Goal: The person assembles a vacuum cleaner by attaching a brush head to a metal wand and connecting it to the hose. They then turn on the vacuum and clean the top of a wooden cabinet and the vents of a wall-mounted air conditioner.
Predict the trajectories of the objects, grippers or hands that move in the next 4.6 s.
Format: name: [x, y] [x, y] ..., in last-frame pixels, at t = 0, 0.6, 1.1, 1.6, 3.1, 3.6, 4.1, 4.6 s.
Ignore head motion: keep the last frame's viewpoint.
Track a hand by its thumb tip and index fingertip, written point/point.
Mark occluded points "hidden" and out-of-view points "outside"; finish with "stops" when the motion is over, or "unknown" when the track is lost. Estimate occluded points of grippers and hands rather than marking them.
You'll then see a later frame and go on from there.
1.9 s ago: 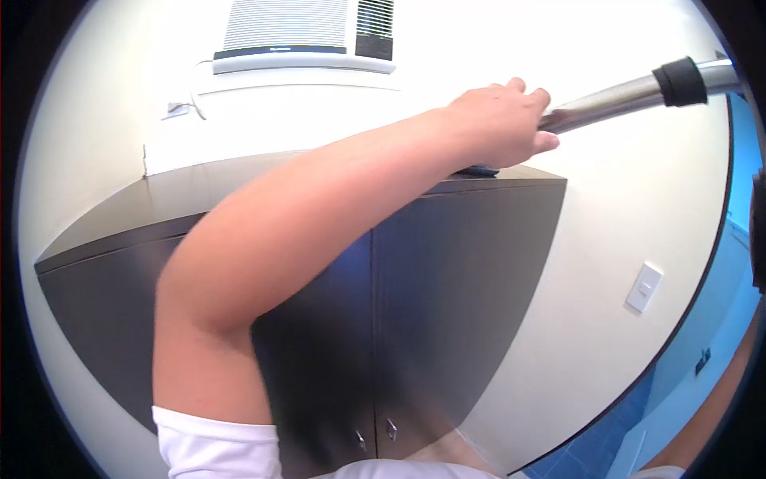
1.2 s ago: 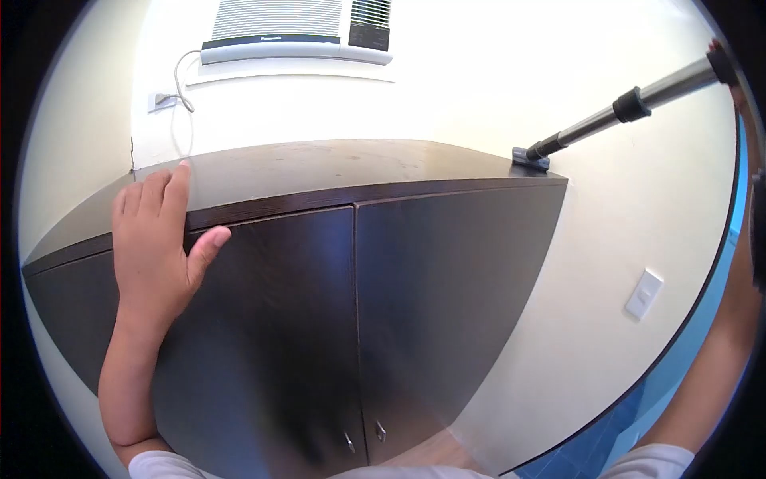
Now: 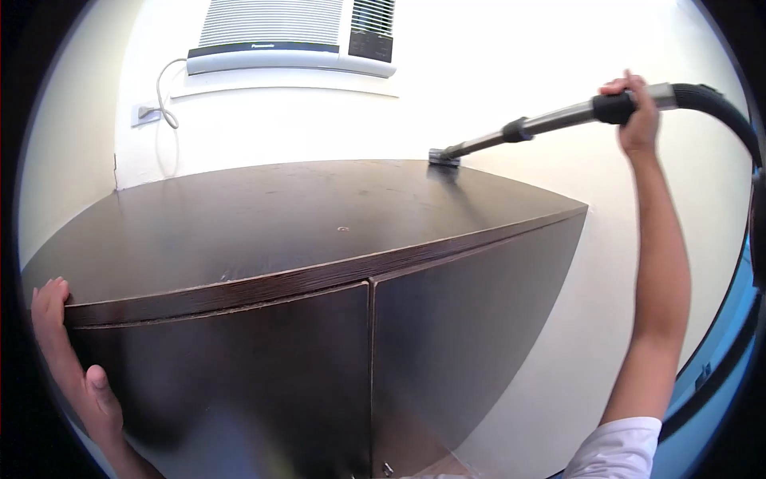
metal vacuum wand with brush head and black hose: [517, 131] [497, 134] [642, 107] hidden [606, 1] [245, 92] [357, 1] outside
left hand: [106, 368]/[56, 289] [107, 371]/[59, 292] [90, 356]/[59, 280] unknown
right hand: [626, 72]/[622, 81] [640, 96]/[636, 112] unknown

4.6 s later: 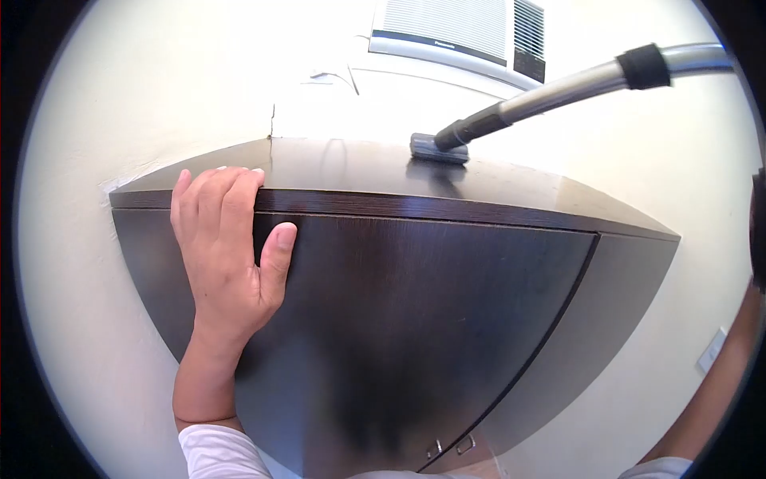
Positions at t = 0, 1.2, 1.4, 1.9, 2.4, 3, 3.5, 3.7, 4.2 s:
metal vacuum wand with brush head and black hose: [644, 67] [574, 74] [540, 98] [610, 72] [633, 65] [682, 78] [652, 36] [616, 29] [596, 19]
left hand: [286, 226]/[256, 177] [297, 233]/[253, 187] [362, 215]/[325, 162] [733, 112]/[689, 80] [708, 114]/[688, 90] [719, 110]/[680, 88] [693, 61]/[675, 49] [677, 61]/[663, 54] [683, 68]/[660, 37]

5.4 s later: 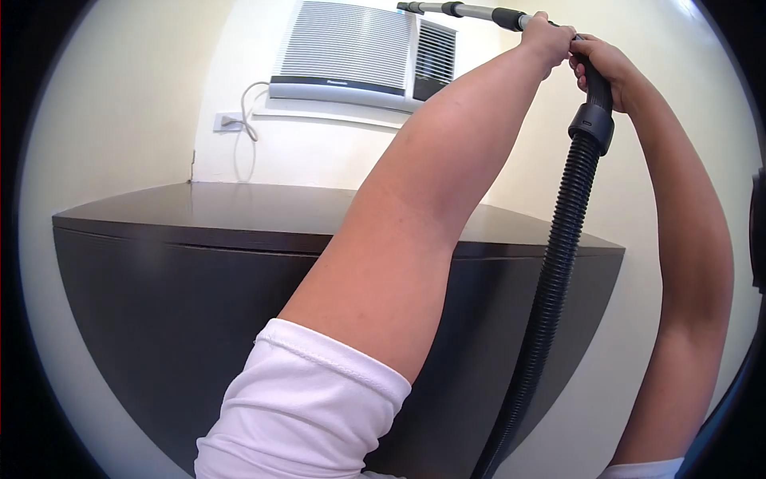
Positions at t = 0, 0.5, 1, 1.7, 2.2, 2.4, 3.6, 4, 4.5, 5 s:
metal vacuum wand with brush head and black hose: [452, 8] outside [539, 9] [678, 198] [677, 190] [670, 192] [620, 79] [588, 57] [606, 43] [571, 21]
left hand: [574, 32]/[545, 19] [551, 22]/[506, 6] outside outside outside outside [492, 309]/[456, 265] outside outside/[604, 2] [691, 59]/[674, 63]
right hand: [569, 41]/[564, 46] [568, 46]/[566, 51] [728, 293]/[724, 262] [689, 407]/[689, 383] [683, 414]/[685, 384] [679, 420]/[685, 386] [592, 0]/[593, 14] outside outside [667, 55]/[671, 72]

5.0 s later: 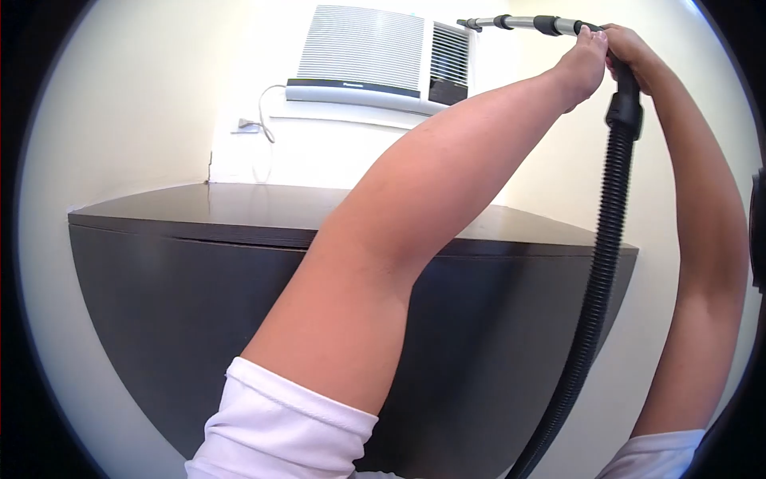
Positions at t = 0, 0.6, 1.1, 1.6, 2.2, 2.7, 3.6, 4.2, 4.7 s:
metal vacuum wand with brush head and black hose: [504, 22] outside [590, 72] [453, 1] [467, 12] [329, 10] [381, 7] [324, 10] [314, 20]
left hand: [602, 33]/[596, 39] [580, 3]/[563, 4] outside outside [580, 28]/[528, 16] outside [516, 12]/[449, 10] [443, 8]/[417, 11] [442, 28]/[419, 21]
right hand: [594, 34]/[599, 47] [586, 19]/[583, 23] [562, 10]/[556, 8] [594, 32]/[589, 26] [597, 66]/[589, 57] [494, 24]/[493, 16] [529, 37]/[535, 37] [454, 25]/[455, 31] [462, 35]/[467, 38]

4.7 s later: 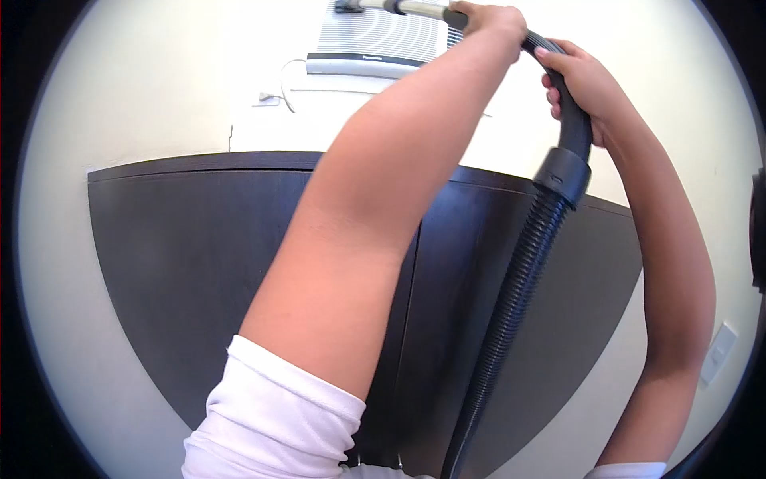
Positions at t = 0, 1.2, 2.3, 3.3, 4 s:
metal vacuum wand with brush head and black hose: [394, 6] [401, 13] [373, 35] [389, 53] [497, 88]
left hand: [497, 31]/[474, 19] [505, 40]/[464, 28] [485, 60]/[431, 48] [495, 86]/[430, 68] [599, 160]/[542, 128]
right hand: [539, 53]/[534, 51] [545, 87]/[538, 73] [521, 116]/[518, 93] [549, 159]/[540, 128] [633, 230]/[629, 195]

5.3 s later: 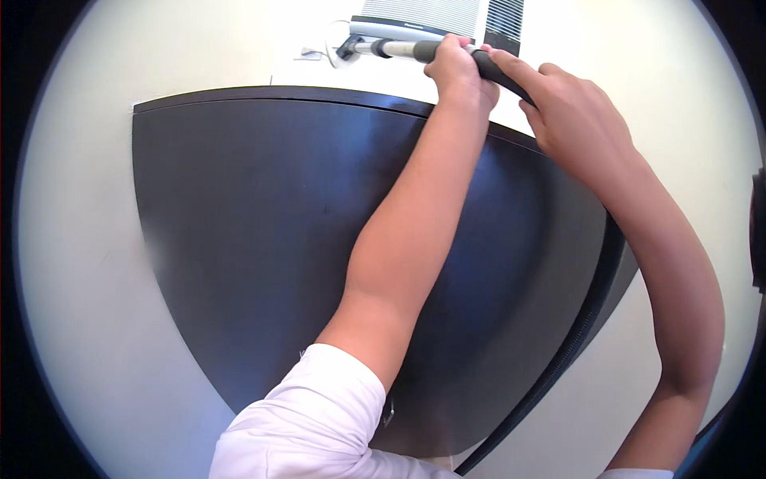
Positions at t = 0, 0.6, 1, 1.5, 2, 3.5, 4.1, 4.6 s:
metal vacuum wand with brush head and black hose: [382, 48] [532, 89] [603, 126] [594, 118] [613, 105] [633, 81] [615, 80] [621, 87]
left hand: [461, 37]/[450, 44] [618, 118]/[595, 122] [655, 162]/[632, 157] [654, 176]/[611, 158] [651, 157]/[626, 134] [661, 113]/[651, 108] [660, 121]/[618, 101] [661, 130]/[619, 111]
right hand: [541, 102]/[506, 59] [660, 199]/[654, 149] [674, 225]/[676, 187] [666, 248]/[675, 215] [658, 226]/[669, 201] [668, 177]/[677, 155] [674, 195]/[682, 172] [678, 202]/[683, 175]

